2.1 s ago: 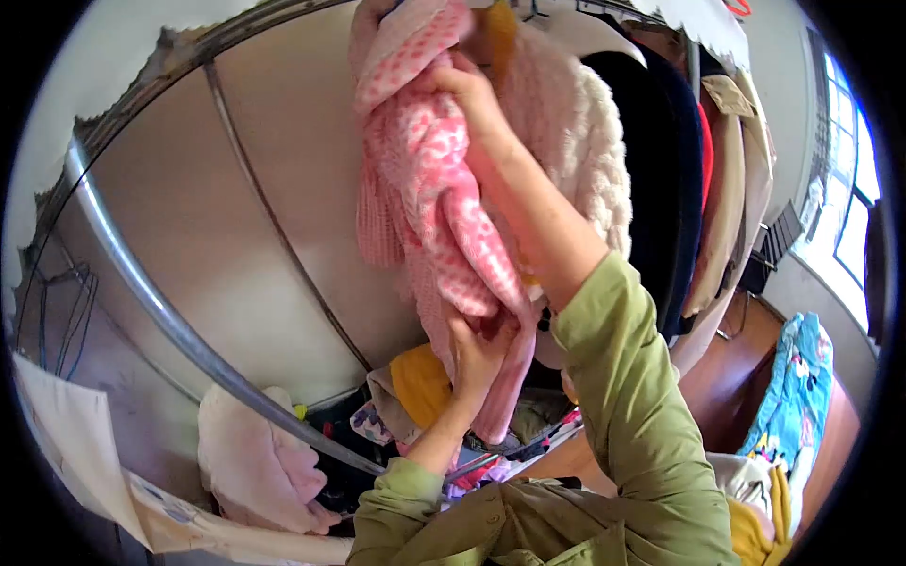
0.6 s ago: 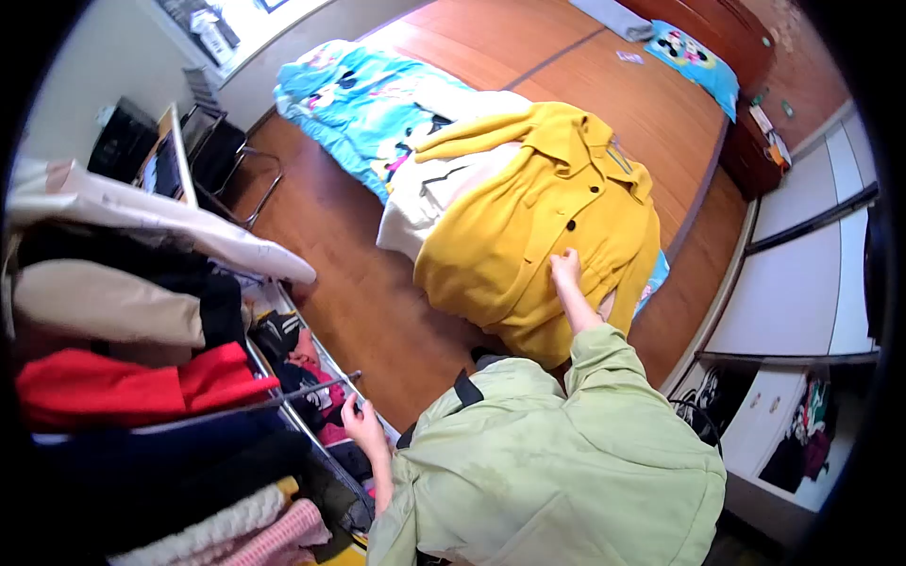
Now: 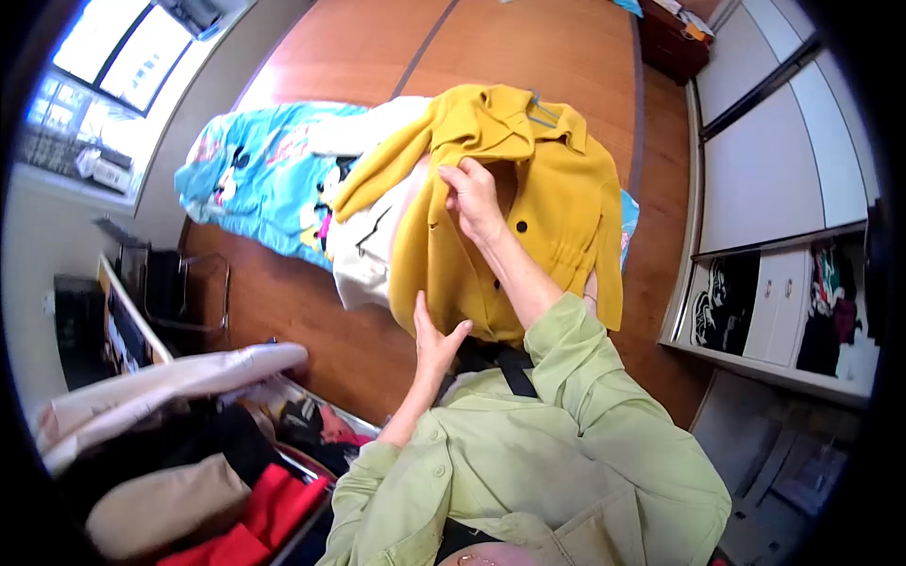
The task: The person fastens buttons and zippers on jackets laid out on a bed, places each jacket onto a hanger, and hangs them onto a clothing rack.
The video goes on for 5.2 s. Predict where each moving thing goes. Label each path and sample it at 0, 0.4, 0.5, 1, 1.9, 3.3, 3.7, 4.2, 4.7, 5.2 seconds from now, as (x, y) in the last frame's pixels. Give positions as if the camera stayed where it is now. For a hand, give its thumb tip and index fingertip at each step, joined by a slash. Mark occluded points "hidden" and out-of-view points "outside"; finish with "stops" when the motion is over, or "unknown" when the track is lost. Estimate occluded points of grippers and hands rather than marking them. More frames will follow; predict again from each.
yellow coat with blue hanger: (510, 219) (489, 202) (494, 198) (513, 163) (512, 150) (486, 172) (465, 203) (484, 191) (296, 158) (283, 103)
left hand: (463, 322)/(418, 295) (366, 217)/(368, 206) (354, 211)/(357, 200) (469, 186)/(485, 148) (455, 119)/(460, 115) (477, 70)/(474, 52) (418, 72)/(392, 36) (400, 231)/(392, 212) (243, 224)/(248, 211) (123, 101)/(130, 90)
right hand: (444, 173)/(442, 174) (477, 182)/(478, 178) (519, 182)/(523, 175) (504, 180)/(505, 173) (536, 150)/(537, 154) (588, 190)/(568, 159) (568, 240)/(529, 173) (444, 245)/(428, 70) (85, 174)/(103, 108) outside

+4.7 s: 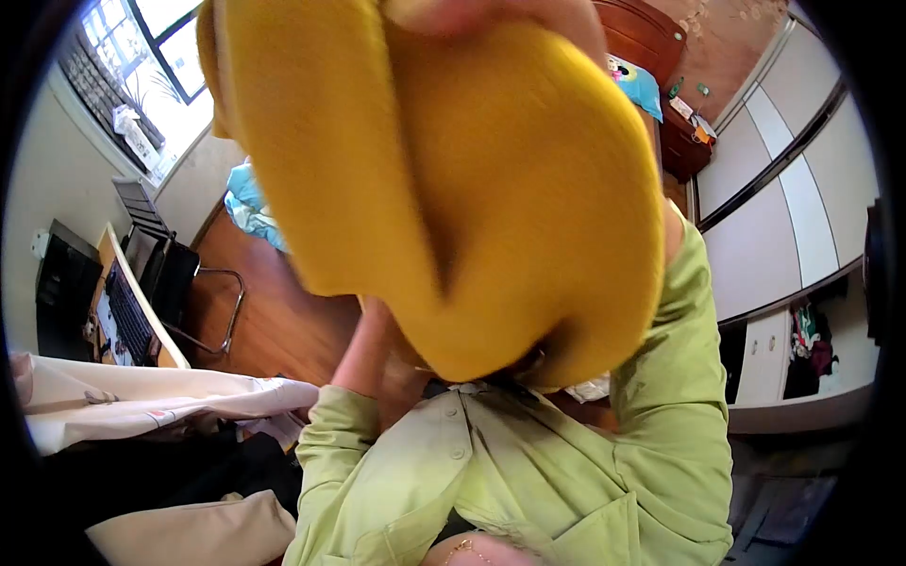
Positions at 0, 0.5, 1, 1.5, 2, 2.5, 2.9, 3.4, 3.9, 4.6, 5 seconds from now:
yellow coat with blue hanger: (453, 191) (475, 128) (524, 256) (523, 254) (520, 230) (525, 233) (531, 237) (561, 238) (557, 247) stops
left hand: (427, 230)/(427, 221) (368, 38)/(376, 33) (523, 283)/(520, 261) (510, 284)/(498, 269) (495, 227)/(487, 224) (534, 236)/(535, 220) (562, 246)/(561, 241) (546, 253)/(545, 246) (547, 266)/(539, 256) (544, 259)/(545, 250) (545, 258)/(546, 250)
right hand: (589, 99)/(538, 49) (625, 61)/(606, 30) (630, 333)/(629, 323) (637, 332)/(647, 325) (533, 266)/(533, 262) (554, 258)/(556, 259) (564, 268)/(566, 262) (616, 300)/(622, 296) (581, 326)/(582, 318) (608, 304)/(634, 290) (623, 318)/(630, 313)

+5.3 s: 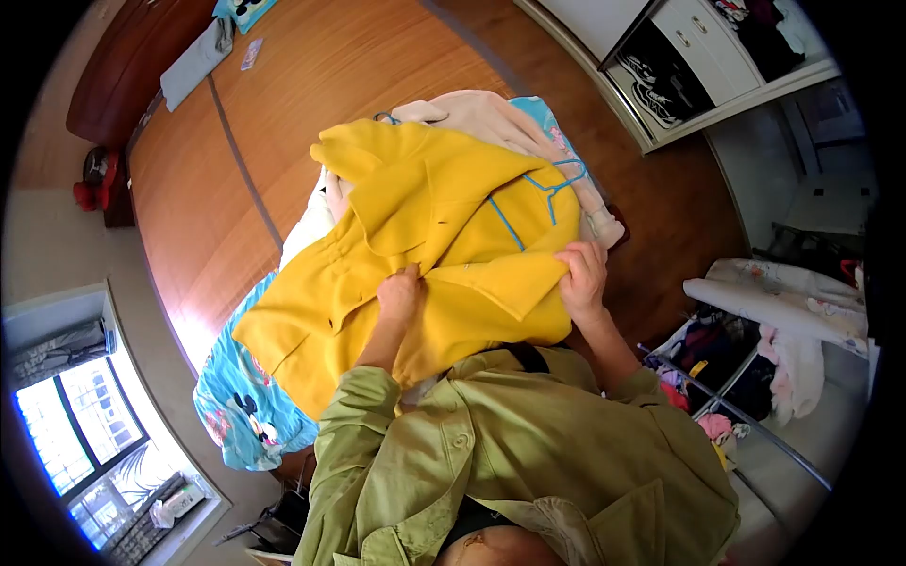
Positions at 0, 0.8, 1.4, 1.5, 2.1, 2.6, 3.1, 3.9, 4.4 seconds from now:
yellow coat with blue hanger: (418, 259) (424, 257) (390, 297) (385, 299) (369, 314) (373, 302) (378, 299) (384, 302) (364, 314)
left hand: (418, 282)/(413, 276) (458, 225)/(459, 220) (475, 267)/(465, 255) (474, 268)/(464, 255) (471, 253)/(458, 242) (464, 249)/(449, 233) (454, 264)/(448, 260) (386, 377)/(368, 379) (349, 383)/(348, 389)
right hand: (571, 264)/(562, 254) (493, 266)/(489, 256) (480, 244)/(476, 242) (480, 241)/(477, 241) (461, 246)/(431, 229) (465, 235)/(437, 224) (469, 250)/(450, 243) (476, 266)/(462, 258) (393, 319)/(378, 302)

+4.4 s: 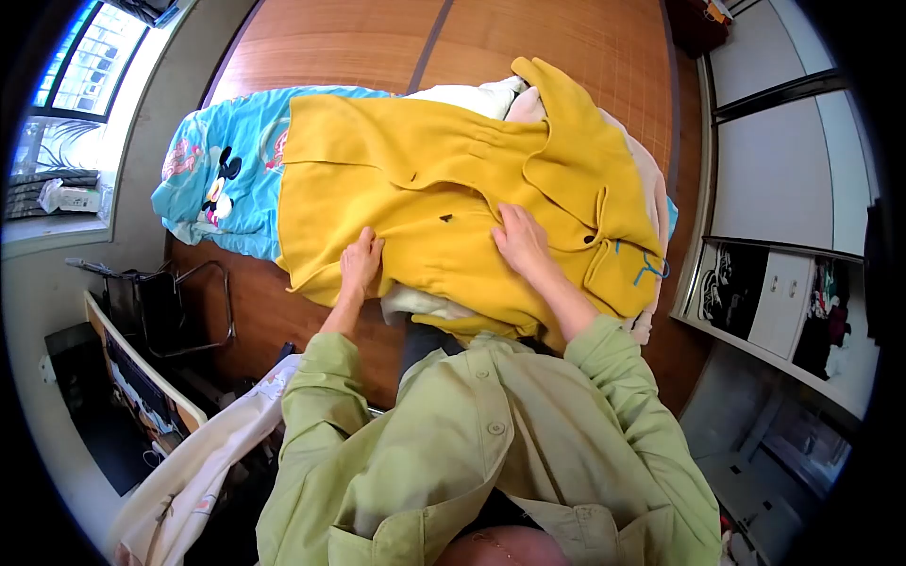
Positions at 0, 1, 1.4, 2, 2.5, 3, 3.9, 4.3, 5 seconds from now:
yellow coat with blue hanger: (474, 201) (478, 183) (481, 192) (480, 190) (502, 187) (508, 182) (455, 184) stops
left hand: (381, 238)/(371, 241) (459, 179)/(466, 176) (449, 201)/(454, 190) (453, 204)/(459, 189) (458, 196)/(465, 182) (459, 195)/(465, 179) (417, 210)/(411, 196) (411, 222)/(399, 215) (398, 181)/(402, 176)
right hand: (498, 230)/(503, 206) (452, 211)/(451, 205) (461, 209)/(467, 206) (463, 208)/(471, 203) (474, 201)/(477, 188) (473, 197)/(472, 194) (461, 202)/(466, 197) (417, 193)/(414, 184) (405, 219)/(411, 212)

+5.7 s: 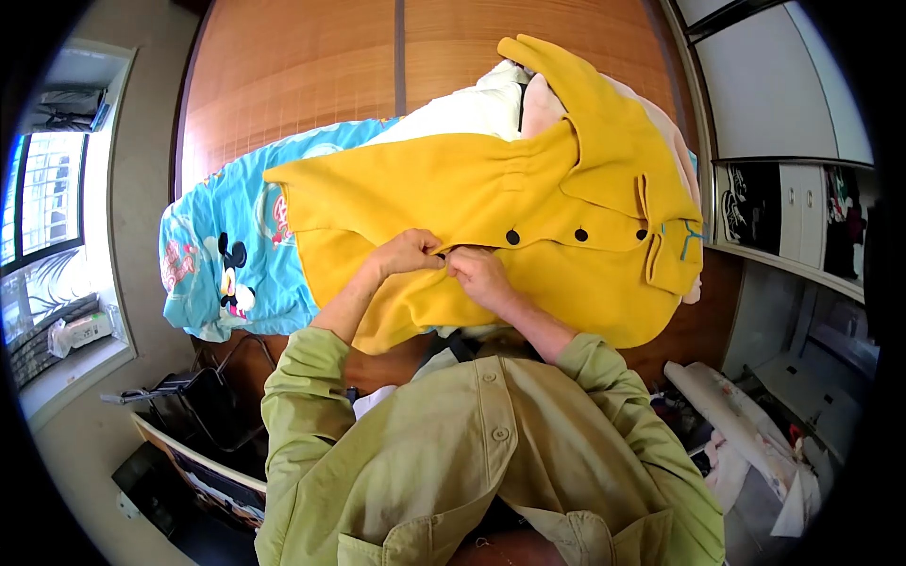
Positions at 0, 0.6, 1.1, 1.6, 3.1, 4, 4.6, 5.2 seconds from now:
yellow coat with blue hanger: (503, 226) (526, 226) (532, 221) (533, 221) (696, 300) outside outside outside
left hand: (441, 265)/(427, 259) (438, 274)/(424, 266) (442, 262)/(438, 240) (440, 248)/(437, 235) (654, 199)/(671, 99) outside/(289, 559) outside outside
right hand: (457, 270)/(453, 270) (455, 273)/(453, 272) (458, 254)/(458, 244) (452, 254)/(456, 249) (769, 303)/(784, 292) (422, 559)/outside outside outside

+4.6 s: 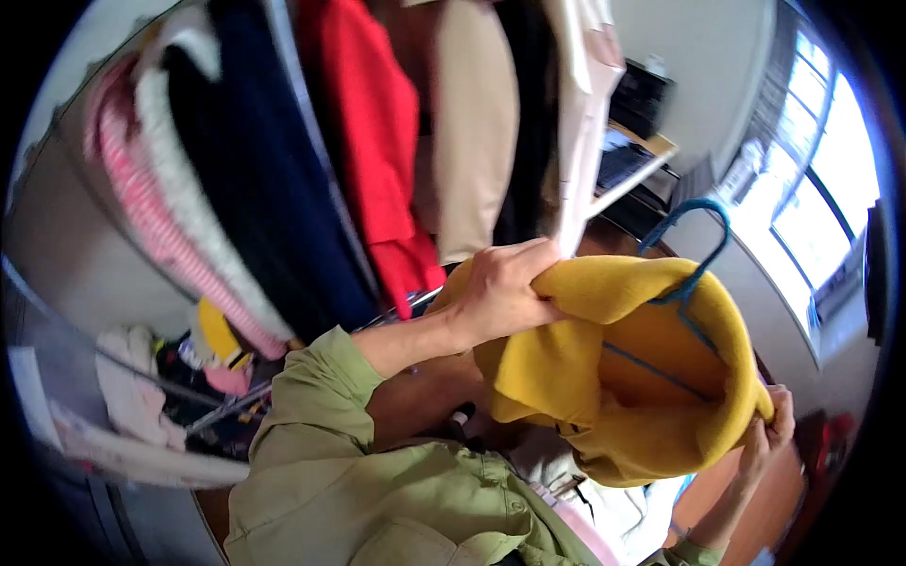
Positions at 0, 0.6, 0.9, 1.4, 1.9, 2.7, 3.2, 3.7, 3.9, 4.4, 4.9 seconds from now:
yellow coat with blue hanger: (616, 361) (326, 417) (203, 416) (136, 371) (138, 328) (79, 256) (89, 243) (95, 242) (96, 237) (89, 241) (95, 259)
left hand: (569, 303)/(558, 273) (279, 379)/(259, 360) (170, 358)/(150, 352) (237, 445)/(173, 417) (179, 364)/(167, 362) (69, 231)/(44, 242) (50, 241)/(48, 204) (64, 134)/(65, 126) (65, 124)/(69, 120) (56, 148)/(59, 147) (50, 170)/(55, 164)
right hand: (751, 409)/(756, 410) (501, 500)/(473, 456) (322, 514)/(289, 451) (128, 400)/(117, 344) (107, 334)/(100, 300) (58, 187)/(58, 170) (64, 162)/(65, 149) (56, 165)/(58, 151) (56, 160)/(57, 146) (52, 177)/(52, 170) (47, 196)/(50, 191)

